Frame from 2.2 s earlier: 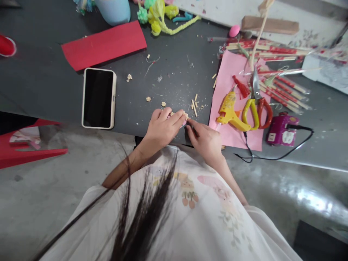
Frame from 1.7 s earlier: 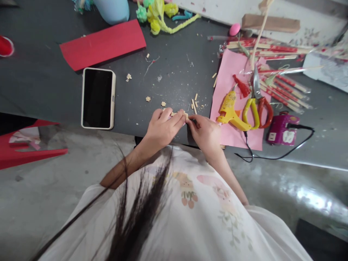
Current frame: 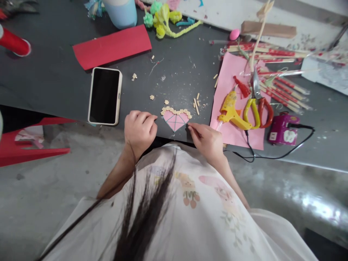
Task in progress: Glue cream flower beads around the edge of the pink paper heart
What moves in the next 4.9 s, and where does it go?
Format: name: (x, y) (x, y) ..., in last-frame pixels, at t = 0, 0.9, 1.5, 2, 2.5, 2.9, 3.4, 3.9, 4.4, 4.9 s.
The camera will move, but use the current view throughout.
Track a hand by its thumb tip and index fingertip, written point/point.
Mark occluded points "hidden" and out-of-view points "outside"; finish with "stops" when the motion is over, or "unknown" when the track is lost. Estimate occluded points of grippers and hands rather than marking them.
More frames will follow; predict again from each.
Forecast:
cream flower bead: (152, 97) (152, 97) (152, 97) (152, 97) (152, 97) (152, 97) (151, 97) (152, 97) (164, 108) (166, 116)
left hand: (152, 121)/(157, 119) (157, 121)/(163, 116) (159, 124)/(164, 118) (159, 124)/(165, 118) (167, 129)/(171, 124) (169, 129)/(173, 124) (150, 102)/(151, 98) (152, 97)/(152, 97) (161, 113)/(165, 107) (166, 120)/(167, 115)
right hand: (191, 128)/(188, 125) (189, 129)/(186, 126) (189, 130)/(186, 128) (188, 130)/(187, 127) (186, 130)/(183, 125) (188, 130)/(184, 124) (188, 125)/(186, 123) (184, 120)/(182, 121) (164, 110)/(162, 110) (169, 118)/(166, 115)

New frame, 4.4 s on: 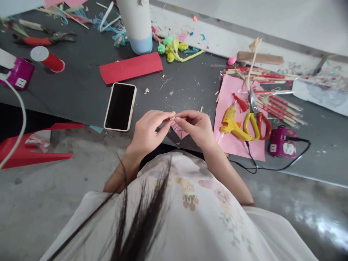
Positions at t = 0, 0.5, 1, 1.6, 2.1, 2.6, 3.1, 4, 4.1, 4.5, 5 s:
cream flower bead: (174, 117) (175, 125) (177, 129) (165, 139) (169, 132) (173, 127) stops
left hand: (171, 121)/(175, 117) (176, 128)/(176, 123) (177, 130)/(179, 127) (163, 138)/(162, 141) (172, 134)/(173, 136) (164, 129)/(165, 131) (160, 128)/(167, 123) (163, 126)/(171, 121) stops
right hand: (174, 119)/(172, 120) (178, 127)/(176, 124) (181, 129)/(177, 128) (169, 139)/(169, 141) (175, 135)/(172, 133) (173, 130)/(174, 126) (174, 128)/(175, 129) stops

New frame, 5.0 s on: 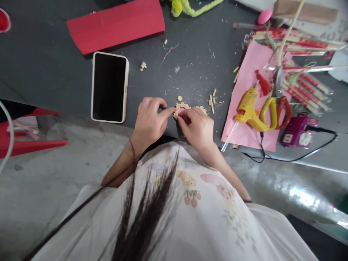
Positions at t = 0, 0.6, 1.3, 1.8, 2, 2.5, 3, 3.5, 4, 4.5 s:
left hand: (167, 115)/(176, 109) (165, 116)/(175, 113) (168, 120)/(175, 115) (167, 123)/(175, 115) stops
right hand: (177, 116)/(179, 118) (178, 116)/(180, 117) (184, 127)/(181, 123) (184, 130)/(181, 126) stops

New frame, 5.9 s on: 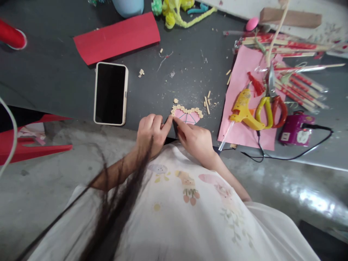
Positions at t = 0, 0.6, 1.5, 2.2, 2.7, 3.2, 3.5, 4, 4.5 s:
yellow hot glue gun: (242, 108) (242, 108) (242, 108) (242, 109) (242, 108) (250, 112) (238, 117) (215, 128) (190, 132)
cream flower bead: (173, 114) (173, 115) (173, 115) (173, 115) (173, 115) (173, 115) (173, 115) (172, 116) (167, 119)
left hand: (166, 127)/(172, 117) (165, 129)/(171, 121) (164, 132)/(170, 127) (169, 124)/(171, 120) (172, 120)/(168, 116) (173, 118)/(169, 117) (172, 118)/(169, 118) (172, 119)/(170, 118) (168, 122)/(165, 121)
right hand: (181, 129)/(174, 118) (180, 129)/(174, 119) (181, 129)/(176, 119) (244, 120)/(258, 108) (244, 119)/(248, 111) (246, 126)/(249, 111) (232, 131)/(237, 116) (211, 139)/(209, 138) (190, 144)/(190, 138)

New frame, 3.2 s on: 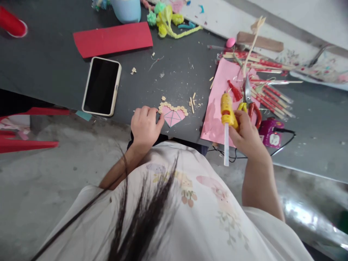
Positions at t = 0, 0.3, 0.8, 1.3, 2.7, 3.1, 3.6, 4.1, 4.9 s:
yellow hot glue gun: (228, 113) (217, 117) (195, 123) (173, 126) (171, 127) (171, 127) (171, 128) (178, 127) (179, 127)
cream flower bead: (160, 112) (160, 111) (159, 112) (154, 114) (152, 115) (152, 115) (152, 115) (158, 112) (159, 111)
left hand: (160, 115)/(157, 114) (159, 115)/(157, 115) (159, 116)/(157, 115) (155, 117)/(153, 117) (154, 118)/(152, 119) (155, 118)/(152, 119) (155, 118)/(152, 118) (161, 115)/(157, 116) (160, 113)/(158, 114)
right hand: (224, 126)/(228, 113) (213, 130)/(217, 117) (192, 134)/(191, 135) (173, 139)/(175, 134) (170, 140)/(175, 135) (171, 140)/(175, 134) (171, 141)/(174, 134) (178, 136)/(178, 133) (177, 137)/(178, 134)

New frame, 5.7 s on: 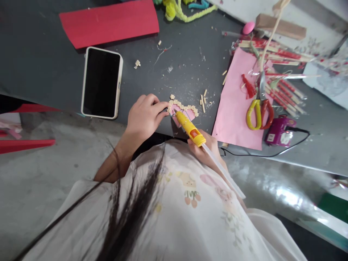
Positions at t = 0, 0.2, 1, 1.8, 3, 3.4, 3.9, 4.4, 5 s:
left hand: (167, 112)/(169, 106) (167, 111)/(168, 107) (168, 111)/(168, 109) (168, 111)/(167, 108) (167, 111)/(168, 108) (167, 112)/(167, 107) (167, 111)/(167, 108) (167, 111)/(168, 108) (158, 106)/(160, 100)

